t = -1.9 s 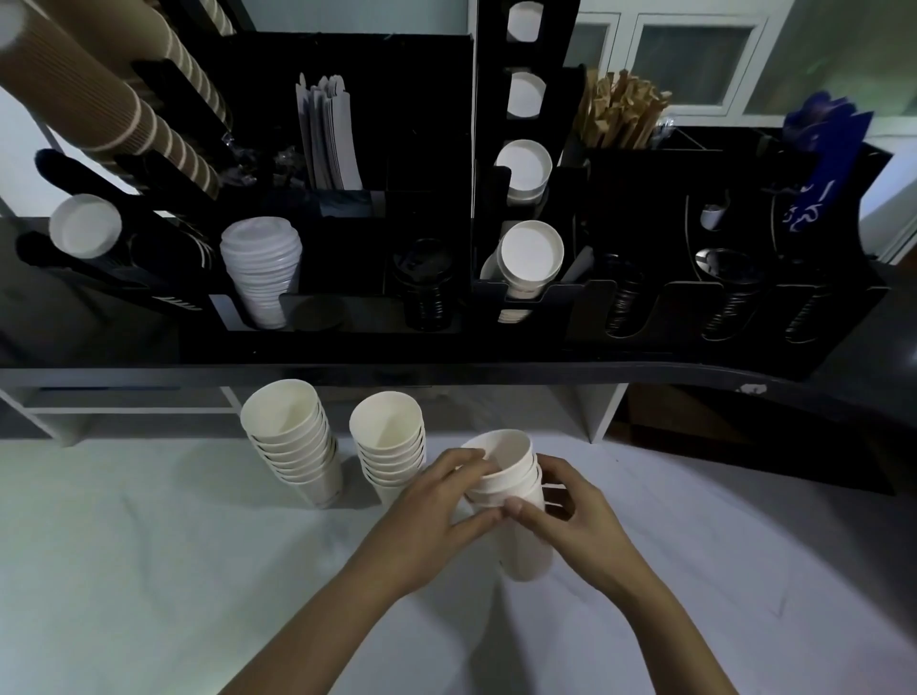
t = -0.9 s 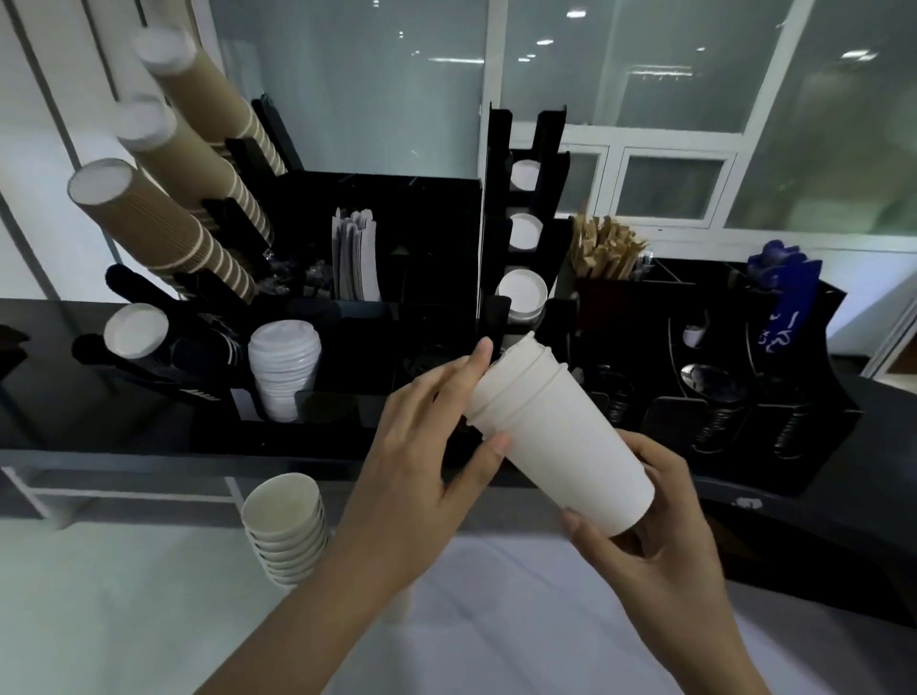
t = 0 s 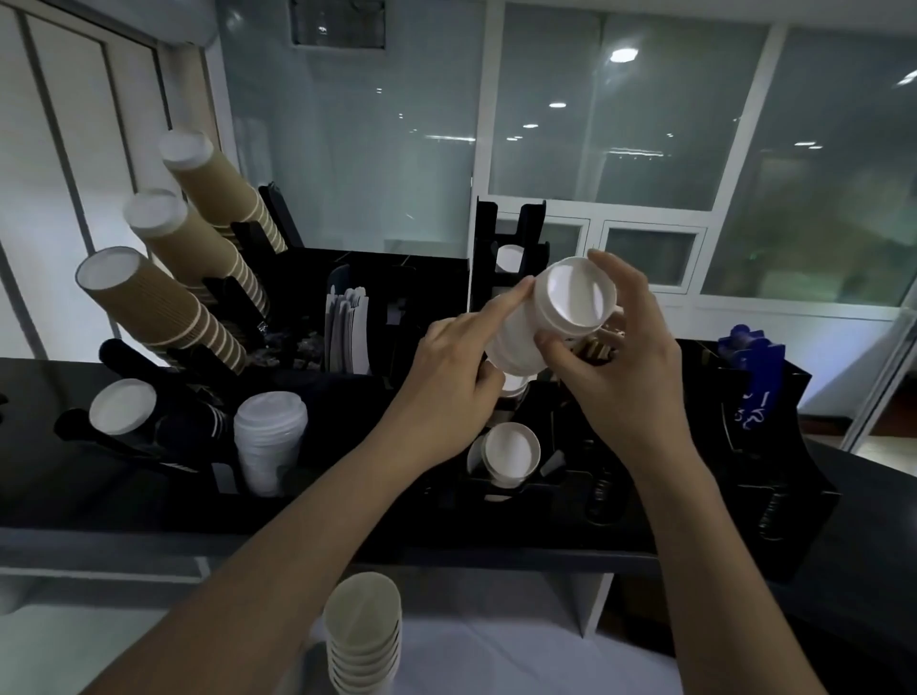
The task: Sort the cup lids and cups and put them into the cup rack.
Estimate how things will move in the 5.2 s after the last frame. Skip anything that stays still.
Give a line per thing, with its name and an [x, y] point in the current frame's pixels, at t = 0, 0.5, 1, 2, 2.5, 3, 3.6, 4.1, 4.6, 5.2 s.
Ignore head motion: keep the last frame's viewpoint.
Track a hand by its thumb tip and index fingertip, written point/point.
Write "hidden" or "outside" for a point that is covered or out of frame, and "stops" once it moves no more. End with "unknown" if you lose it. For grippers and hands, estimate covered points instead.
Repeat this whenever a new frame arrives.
stack of white paper cups: [552, 315] [516, 324] [509, 343] [508, 362] stops
stack of white paper cups: [362, 623] [362, 623] [362, 623] [362, 623] [362, 623] [362, 623] [362, 623] [368, 635] [389, 658] [397, 621]
stack of white paper cups: [364, 676] [364, 676] [364, 676] [364, 676] [364, 676] [364, 676] [364, 676] [367, 690] outside outside
left hand: [486, 365]/[520, 278] [474, 366]/[492, 290] [473, 373]/[485, 311] [471, 396]/[482, 337] [440, 456]/[462, 406] [389, 562]/[414, 524] [331, 687]/[347, 650] outside/[331, 641] outside/[371, 635] outside/[375, 637]
right hand: [544, 336]/[594, 256] [511, 338]/[533, 263] [497, 360]/[513, 301] [502, 382]/[519, 328] [505, 445]/[521, 386] [461, 562]/[460, 525] [364, 686]/[405, 583] [362, 675]/[395, 588] outside/[412, 615] [398, 646]/[430, 563]

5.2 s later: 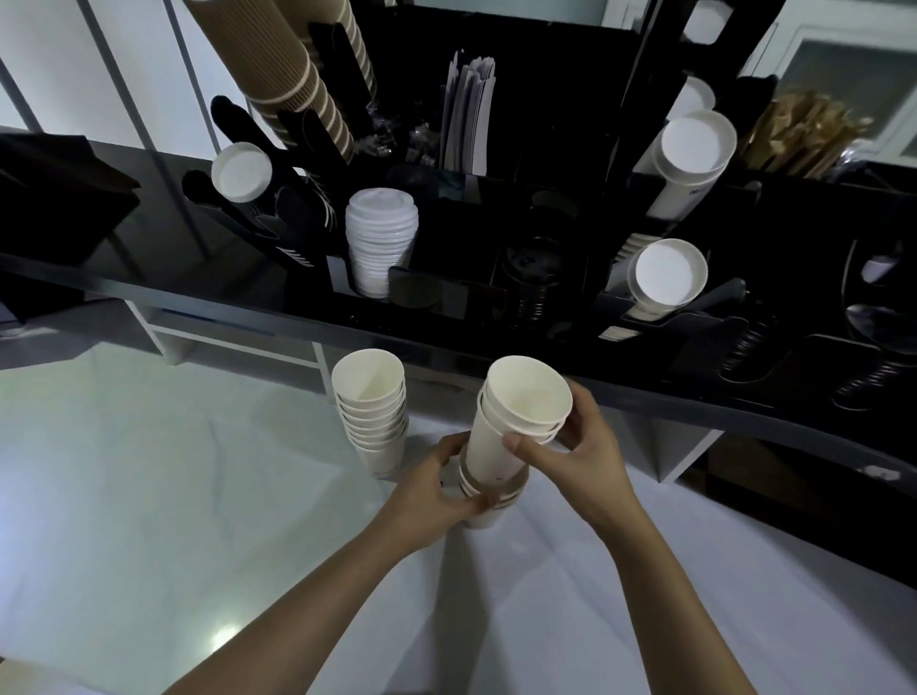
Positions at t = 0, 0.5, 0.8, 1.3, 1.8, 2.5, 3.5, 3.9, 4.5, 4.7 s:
stack of white paper cups: [513, 420] [533, 397] [544, 379] [568, 280] [777, 115] outside [736, 17] [702, 69] stops
stack of white paper cups: [489, 496] [506, 480] stops
left hand: [496, 497]/[475, 436] [529, 456]/[480, 330] [539, 427]/[518, 308] [565, 337]/[517, 182] [754, 126]/outside outside [671, 22]/outside [659, 71]/[681, 46] [675, 59]/[700, 33] [676, 60]/[709, 30]
right hand: [506, 443]/[542, 380] [523, 411]/[572, 335] [529, 403]/[579, 318] [551, 383]/[611, 283] [723, 246]/[854, 140] outside [719, 38]/outside [681, 89]/[721, 24] [723, 78]/[749, 21] [742, 76]/[768, 24]

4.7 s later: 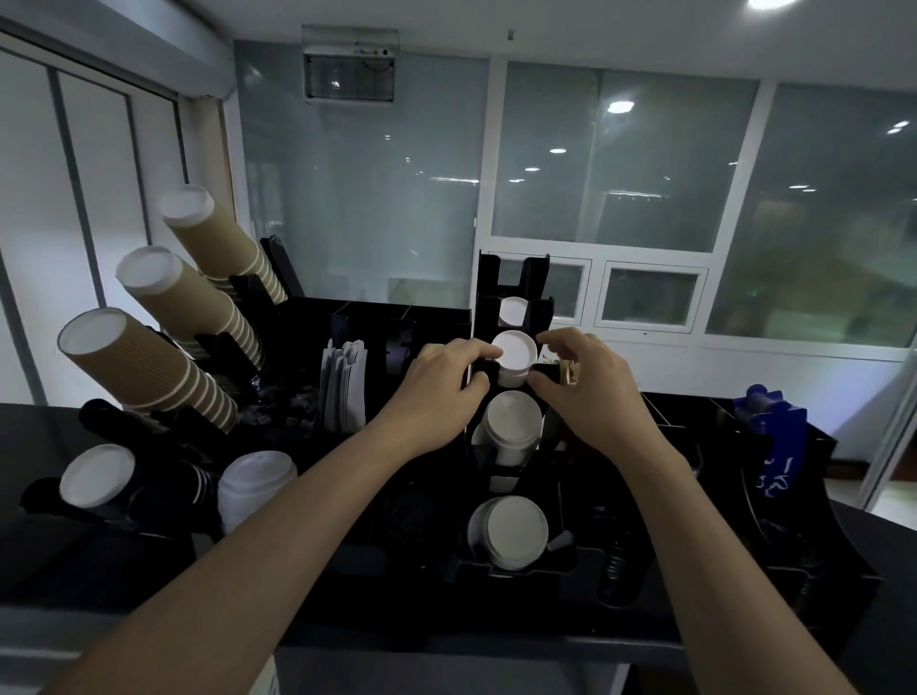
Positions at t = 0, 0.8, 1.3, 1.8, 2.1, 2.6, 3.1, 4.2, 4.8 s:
stack of white paper cups: outside outside outside outside outside outside outside [551, 412] [562, 248]
left hand: [479, 371]/[499, 348] [428, 527]/[461, 497] [379, 670]/[412, 642] outside outside outside outside/[375, 651] [458, 393]/[494, 341] [491, 290]/[542, 229]
right hand: [528, 377]/[536, 343] [515, 555]/[513, 510] outside/[466, 676] outside outside outside outside [539, 488]/[614, 403] [561, 294]/[613, 208]

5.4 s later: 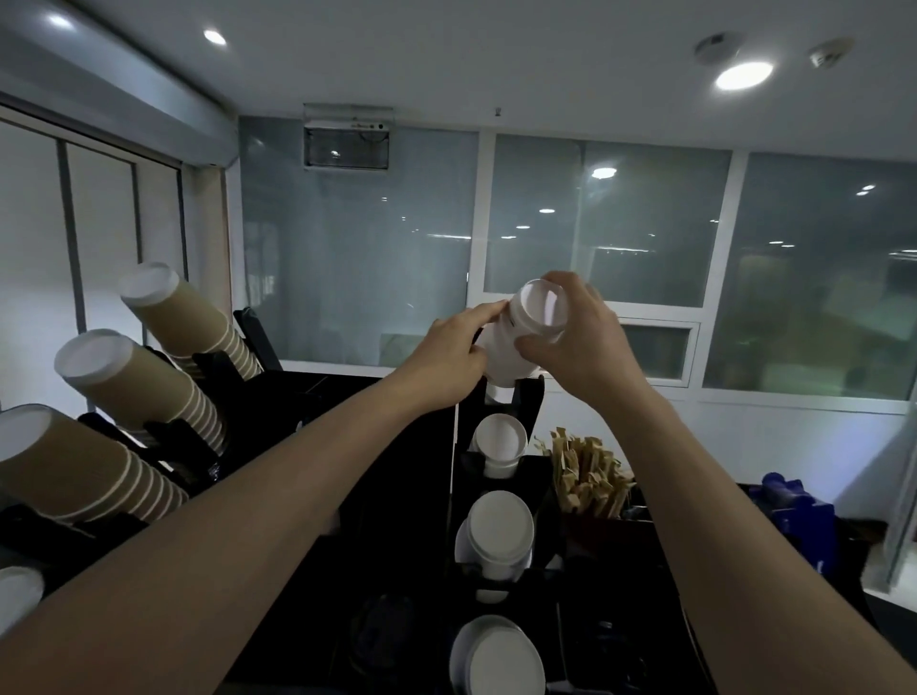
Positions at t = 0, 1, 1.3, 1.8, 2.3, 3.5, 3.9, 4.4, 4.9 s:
stack of white paper cups: [521, 330] [503, 363] [499, 373] stops
left hand: [464, 349]/[506, 302] [468, 375]/[490, 338] [468, 378]/[482, 360] [472, 385]/[485, 360] [455, 424]/[480, 394] outside outside outside outside
right hand: [521, 341]/[543, 278] [496, 382]/[511, 326] [489, 389]/[505, 352] [502, 384]/[509, 348] [504, 403]/[499, 375] outside outside outside outside

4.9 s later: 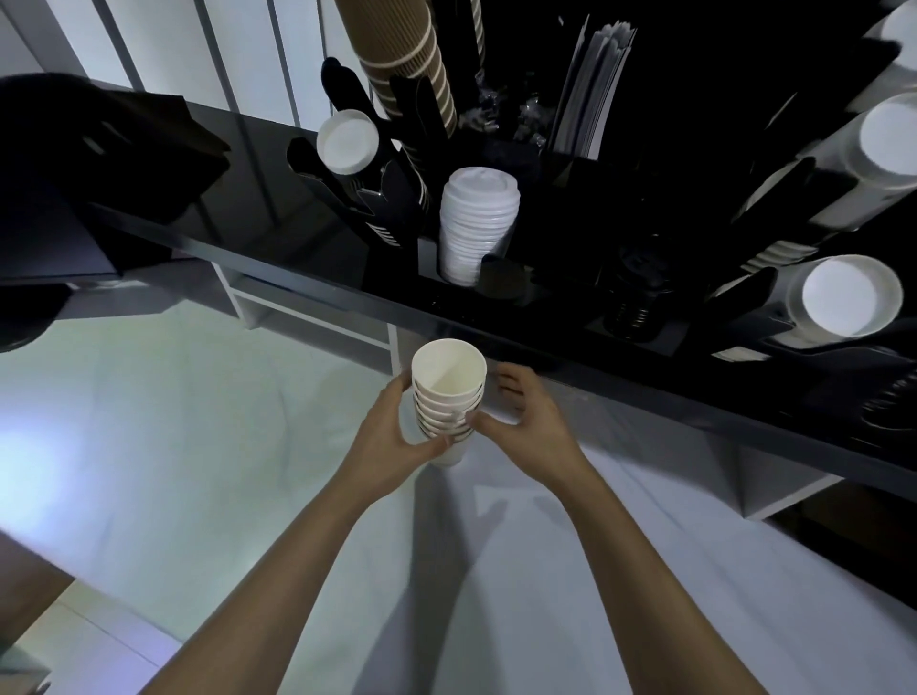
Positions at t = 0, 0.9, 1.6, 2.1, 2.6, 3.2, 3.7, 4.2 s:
stack of white paper cups: [449, 381] [571, 456] [655, 469] [721, 439] [888, 389] outside outside outside
stack of white paper cups: [446, 430] [544, 501] [584, 525] [606, 495] stops
left hand: [452, 439]/[417, 372] [561, 498]/[536, 431] [591, 525]/[576, 451] [632, 500]/[607, 389] [761, 451]/[735, 276] outside outside outside
right hand: [467, 416]/[494, 367] [554, 498]/[584, 423] [619, 497]/[666, 423] [658, 470]/[707, 382] [718, 429]/[798, 318] [906, 312]/outside outside outside

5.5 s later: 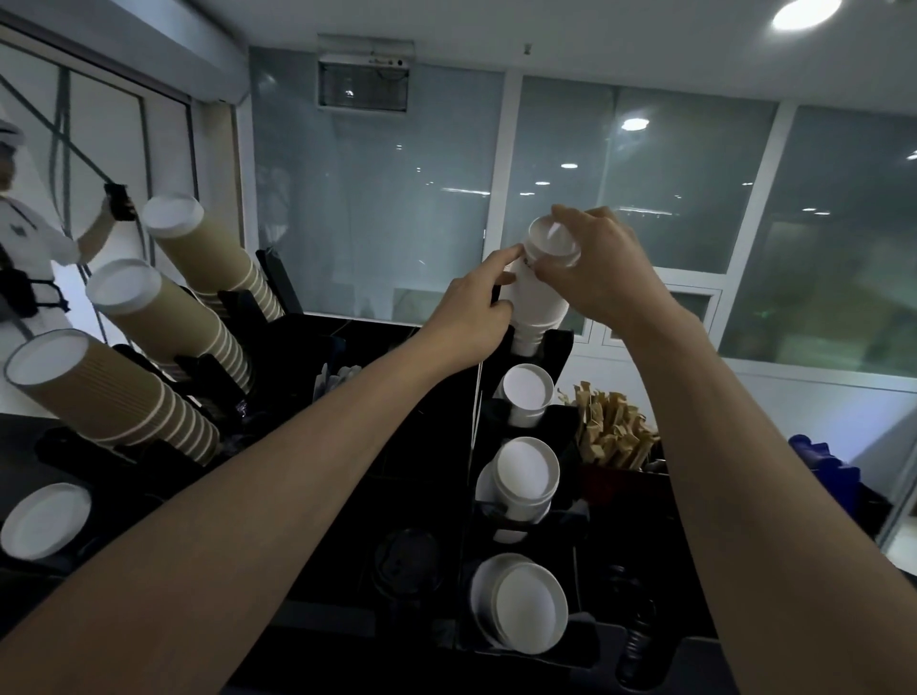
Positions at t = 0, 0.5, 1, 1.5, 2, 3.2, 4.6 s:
stack of white paper cups: [540, 272] [535, 290] [536, 303] [536, 303] [536, 303] [536, 303] hidden
left hand: [492, 302]/[517, 245] [494, 324]/[512, 280] [495, 343]/[508, 300] [506, 355]/[527, 312] [511, 430]/[542, 383] outside outside
right hand: [533, 256]/[556, 204] [519, 294]/[543, 250] [517, 310]/[543, 272] [544, 330]/[554, 290] [563, 408]/[565, 369] outside outside

